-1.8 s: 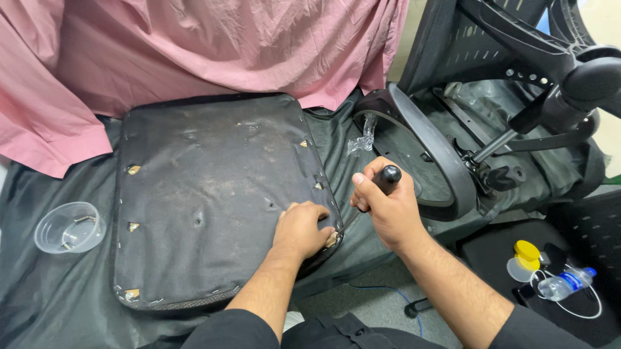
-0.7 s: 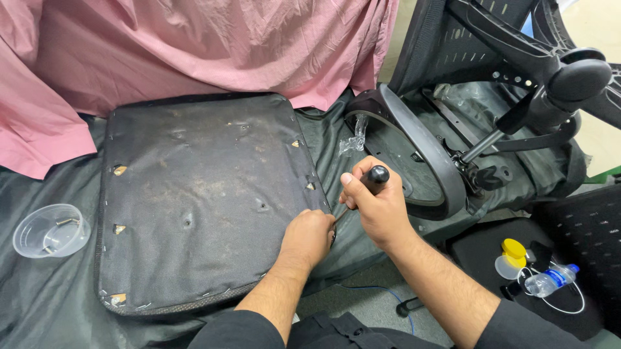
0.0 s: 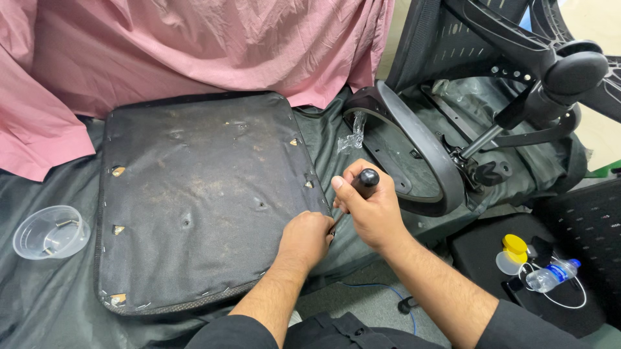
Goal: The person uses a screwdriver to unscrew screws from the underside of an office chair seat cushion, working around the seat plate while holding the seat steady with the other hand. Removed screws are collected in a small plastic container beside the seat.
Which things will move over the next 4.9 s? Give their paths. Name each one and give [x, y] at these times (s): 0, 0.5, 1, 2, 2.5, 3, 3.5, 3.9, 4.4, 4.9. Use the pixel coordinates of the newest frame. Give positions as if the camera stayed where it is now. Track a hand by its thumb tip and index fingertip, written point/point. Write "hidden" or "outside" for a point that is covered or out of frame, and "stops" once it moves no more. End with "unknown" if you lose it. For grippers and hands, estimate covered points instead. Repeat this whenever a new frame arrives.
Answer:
left hand: [330, 237]/[329, 234] [329, 238]/[328, 234] [331, 238]/[327, 237] [256, 200]/[253, 190] [186, 232]/[160, 207] stops
right hand: [337, 182]/[345, 189] [347, 163]/[343, 170] [342, 165]/[343, 182] [330, 178]/[330, 190] [346, 160]/[343, 181] [355, 157]/[360, 169] [359, 162]/[361, 171] [351, 155]/[343, 162] [351, 163]/[344, 177] [364, 163]/[361, 168]

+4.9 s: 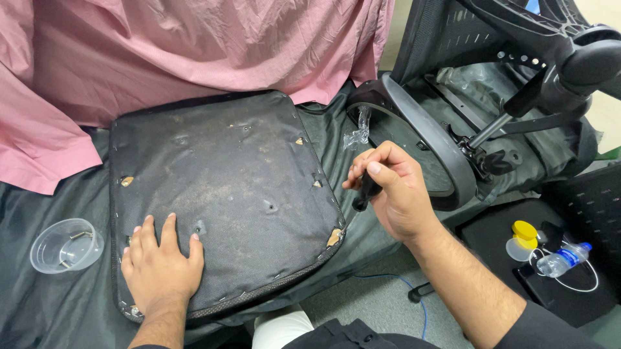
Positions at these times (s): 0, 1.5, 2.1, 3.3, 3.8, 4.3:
black-handled screwdriver: [362, 198] [385, 203] [382, 201] [371, 199] [354, 206] [357, 205]
right hand: [374, 165]/[371, 169] [415, 174]/[405, 186] [412, 183]/[404, 198] [386, 165]/[384, 173] [346, 175]/[349, 186] [362, 171]/[360, 190]

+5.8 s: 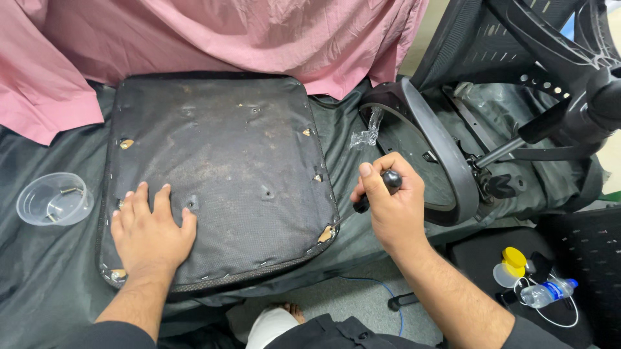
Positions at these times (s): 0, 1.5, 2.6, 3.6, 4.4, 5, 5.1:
black-handled screwdriver: [367, 201] [370, 206] [372, 202] [382, 201] [369, 203] [355, 205] [358, 201]
left hand: [187, 211]/[163, 184] [338, 230]/[340, 230] [340, 233]/[340, 232] stops
right hand: [364, 167]/[369, 180] [370, 175]/[372, 190] [394, 172]/[375, 182] [406, 164]/[393, 177] [378, 171]/[382, 193] [351, 178]/[357, 198] [359, 167]/[361, 189]

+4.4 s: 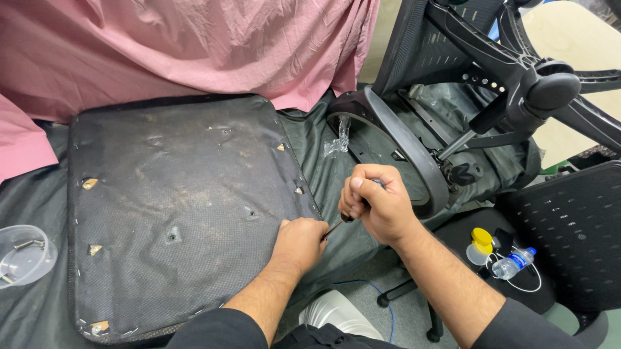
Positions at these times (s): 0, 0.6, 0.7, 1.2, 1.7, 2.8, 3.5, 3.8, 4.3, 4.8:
black-handled screwdriver: [351, 211] [338, 215] [340, 212] [344, 224] [345, 218] [352, 210] [343, 210] [346, 209] [346, 204] [347, 213]
right hand: [355, 180]/[361, 200] [331, 190]/[339, 209] [336, 178]/[341, 199] [350, 204]/[353, 221] [344, 197]/[351, 213] [358, 169]/[358, 192] [351, 174]/[338, 195] [361, 163]/[355, 192] [371, 152]/[356, 176] [361, 171]/[352, 195]

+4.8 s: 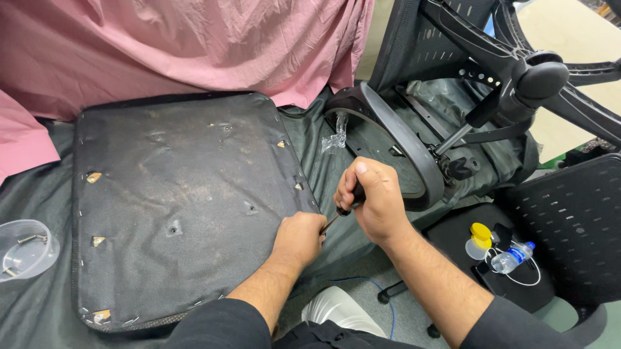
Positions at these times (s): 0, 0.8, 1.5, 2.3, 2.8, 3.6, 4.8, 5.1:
left hand: [323, 236]/[320, 233] [321, 239]/[318, 236] [320, 234]/[320, 233] [313, 237]/[316, 236] [315, 237]/[315, 236] [317, 239]/[317, 238] [180, 242]/[155, 224] [170, 245]/[140, 224]
right hand: [360, 163]/[352, 187] [345, 165]/[345, 188] [354, 152]/[349, 178] [343, 149]/[339, 174] [358, 167]/[352, 196] [361, 160]/[351, 190] [370, 167]/[356, 190] [360, 182]/[344, 196]

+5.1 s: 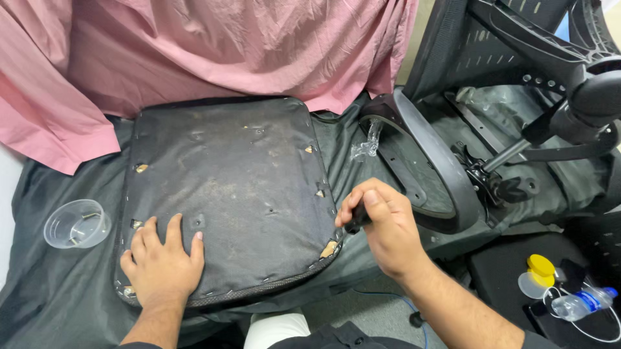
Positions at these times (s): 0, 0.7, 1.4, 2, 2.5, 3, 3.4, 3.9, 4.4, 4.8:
black-handled screwdriver: [355, 223] [364, 220] [352, 221] [362, 220] [358, 217] [355, 219] [361, 211] [366, 206] [383, 225] [388, 248]
left hand: [197, 238]/[174, 217] [202, 256]/[178, 225] stops
right hand: [368, 193]/[352, 207] [383, 185]/[368, 206] [359, 191]/[352, 198] [381, 191]/[369, 210] [368, 183]/[359, 199] [362, 189]/[357, 211] [374, 169]/[361, 189] [387, 162]/[371, 175] [425, 204]/[404, 222] [433, 247]/[414, 261]

